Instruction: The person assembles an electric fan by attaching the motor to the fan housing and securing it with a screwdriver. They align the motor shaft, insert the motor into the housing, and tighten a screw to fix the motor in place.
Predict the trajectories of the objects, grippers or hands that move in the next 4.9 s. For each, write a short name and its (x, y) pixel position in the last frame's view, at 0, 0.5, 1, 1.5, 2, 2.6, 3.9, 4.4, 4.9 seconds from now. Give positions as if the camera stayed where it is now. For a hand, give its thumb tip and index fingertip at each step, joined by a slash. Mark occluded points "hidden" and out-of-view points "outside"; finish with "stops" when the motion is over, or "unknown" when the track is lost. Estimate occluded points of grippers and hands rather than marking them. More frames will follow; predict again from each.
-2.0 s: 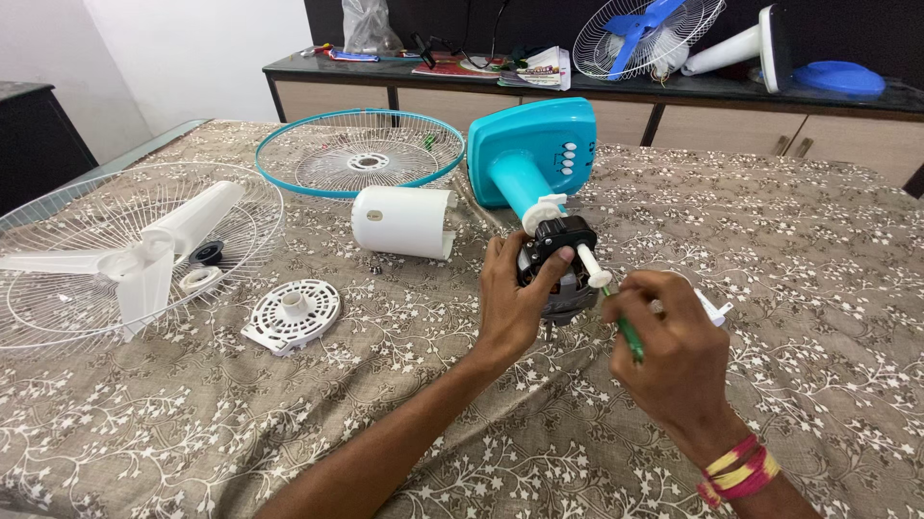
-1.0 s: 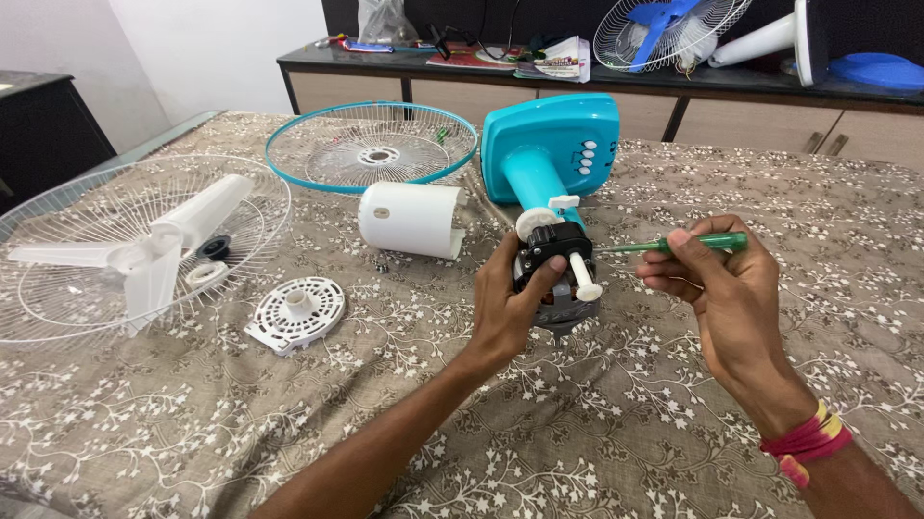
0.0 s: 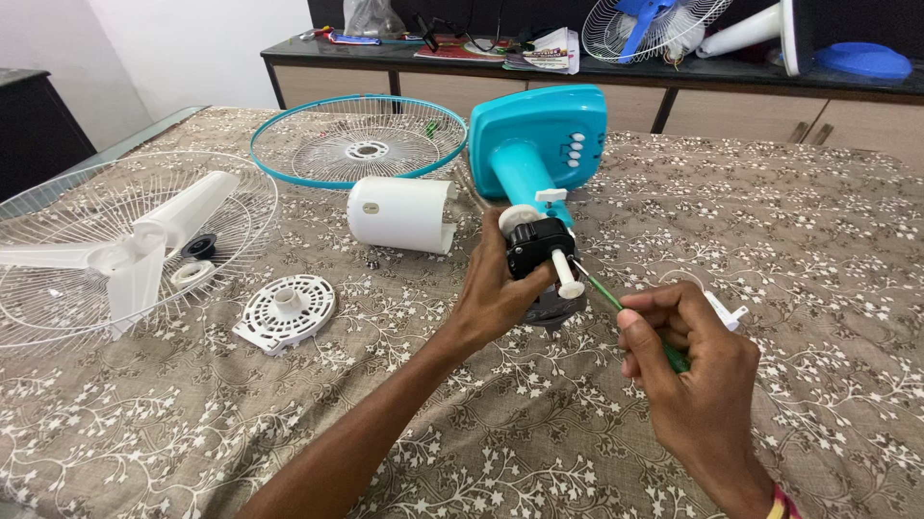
green screwdriver: (631, 314) (635, 318) (632, 321) (628, 314) (636, 307) (641, 301) (712, 276) stops
left hand: (560, 264)/(526, 218) (572, 264)/(531, 222) (573, 264)/(532, 222) (573, 264)/(532, 222) (569, 263)/(532, 222) (578, 261)/(534, 217) (635, 234)/(613, 181) (637, 234)/(615, 186) (639, 234)/(618, 189)
right hand: (629, 316)/(626, 310) (635, 313)/(635, 314) (616, 323)/(615, 316) (620, 316)/(633, 300) (632, 308)/(646, 285) (621, 309)/(653, 282) (713, 287)/(716, 267) stops

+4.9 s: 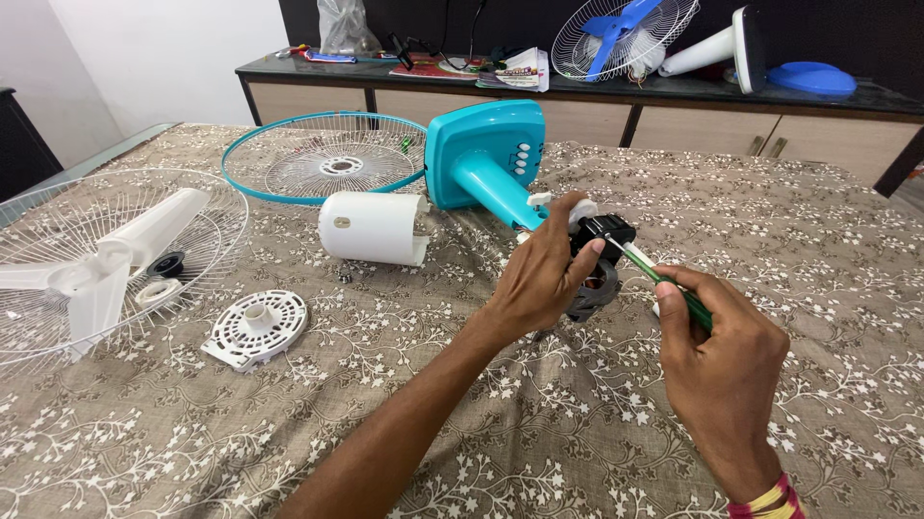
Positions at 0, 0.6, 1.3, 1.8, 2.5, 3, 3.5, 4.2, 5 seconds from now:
green screwdriver: (663, 281) (659, 283) (652, 277) (657, 277) (642, 267) (671, 271) (648, 258) (637, 249) (650, 263)
left hand: (599, 242)/(580, 199) (598, 240)/(579, 198) (599, 237)/(578, 198) (613, 247)/(583, 208) stops
right hand: (664, 289)/(665, 274) (659, 286)/(656, 277) (654, 283)/(654, 276) (661, 286)/(649, 261) (652, 284)/(635, 254) (674, 286)/(630, 237) (661, 277)/(661, 268) (656, 275)/(651, 251) (664, 276)/(651, 259)

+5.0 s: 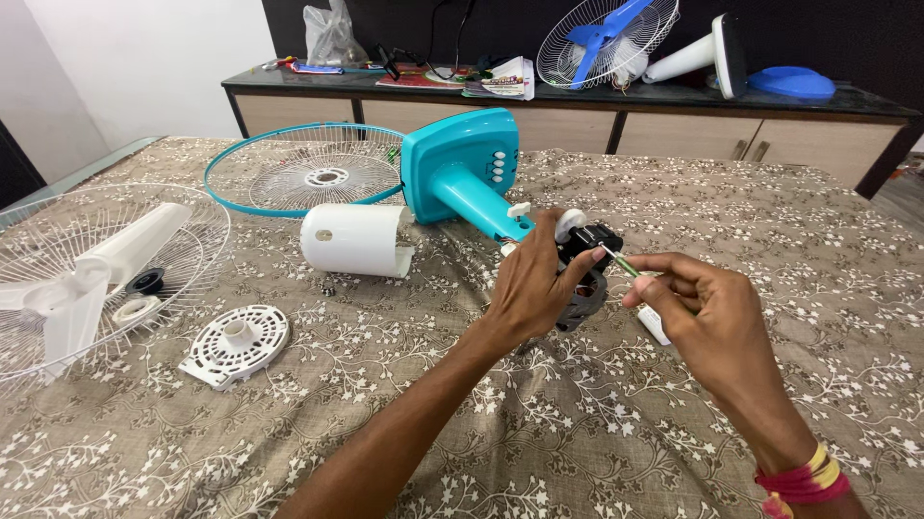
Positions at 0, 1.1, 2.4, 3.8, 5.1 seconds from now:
right hand: (646, 283)/(633, 267) (643, 274)/(641, 259) (638, 281)/(642, 257) (620, 284)/(641, 252) (651, 276)/(655, 273)

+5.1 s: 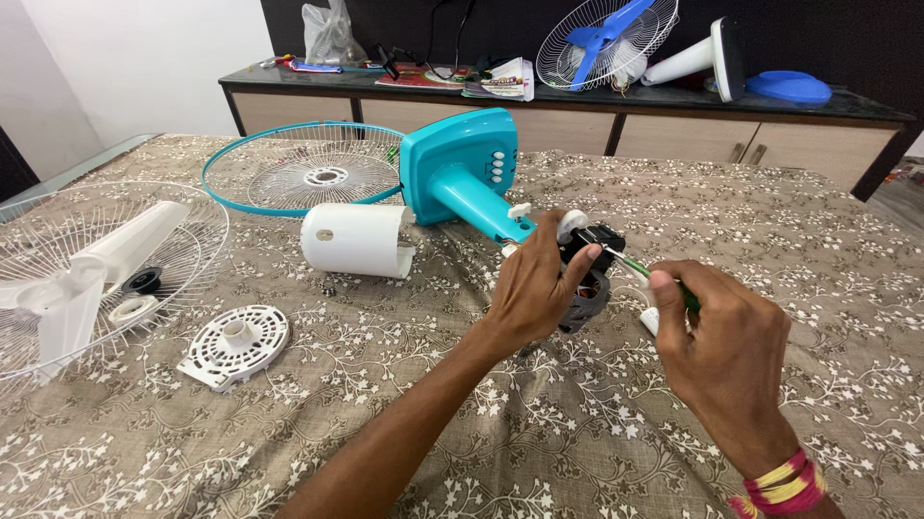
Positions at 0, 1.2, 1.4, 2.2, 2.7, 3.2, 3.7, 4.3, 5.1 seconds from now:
teal fan body with exposed motor: (488, 206) (503, 209) stops
right hand: (655, 279)/(659, 276) (659, 281)/(658, 272) (658, 283)/(657, 271) (655, 285)/(654, 268) (667, 288)/(651, 274) (660, 280)/(656, 276) (665, 294)/(653, 294) (663, 273)/(669, 286) (657, 283)/(661, 285)

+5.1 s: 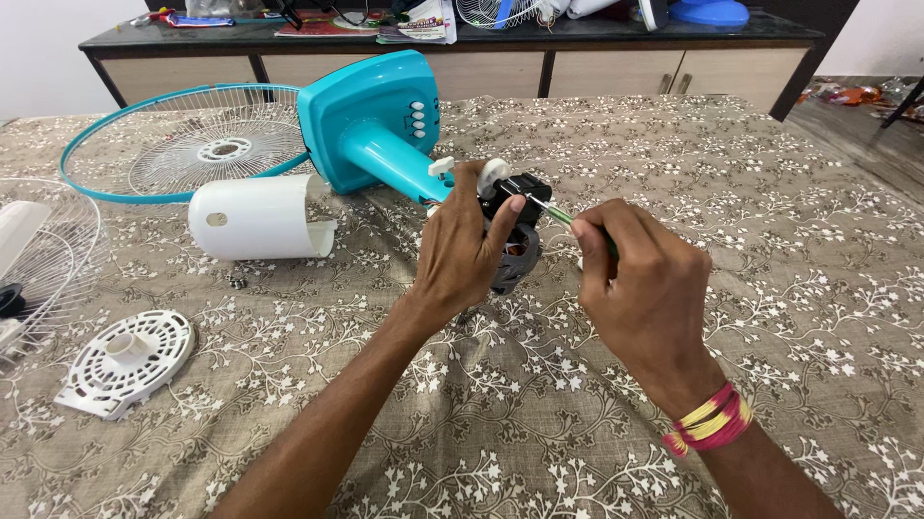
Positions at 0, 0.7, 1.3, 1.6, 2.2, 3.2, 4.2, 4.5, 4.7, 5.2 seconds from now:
green screwdriver: (570, 222) (615, 202) (558, 200) (575, 187) (576, 191) (605, 176) (575, 246) (573, 256) stops
left hand: (516, 196)/(487, 176) (518, 197)/(486, 174) (504, 189)/(487, 172) (507, 189)/(489, 170) (508, 190)/(489, 173) (522, 199)/(490, 177) (533, 210)/(491, 177) stops
right hand: (576, 228)/(581, 229) (610, 206)/(608, 208) (533, 197)/(544, 197) (542, 198)/(548, 197) (540, 201)/(546, 195) (567, 172)/(561, 165) (574, 271)/(567, 262) (571, 285)/(563, 274) stops

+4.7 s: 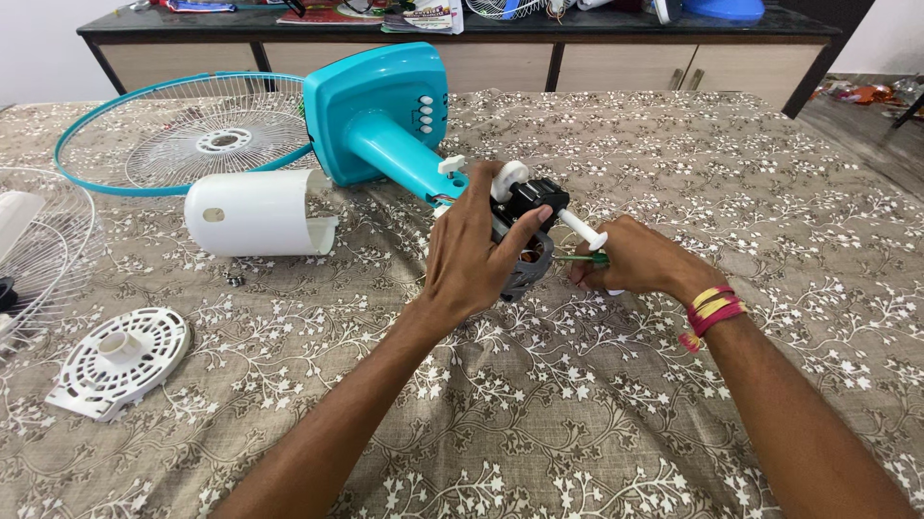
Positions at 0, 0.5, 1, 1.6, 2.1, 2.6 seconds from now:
green screwdriver: (585, 258) (586, 259) (585, 255) (581, 256) (581, 253) (601, 241)
right hand: (589, 288)/(579, 275) (589, 288)/(580, 276) (579, 276)/(579, 272) (577, 272)/(572, 265) (570, 271)/(574, 263) (584, 271)/(578, 257)

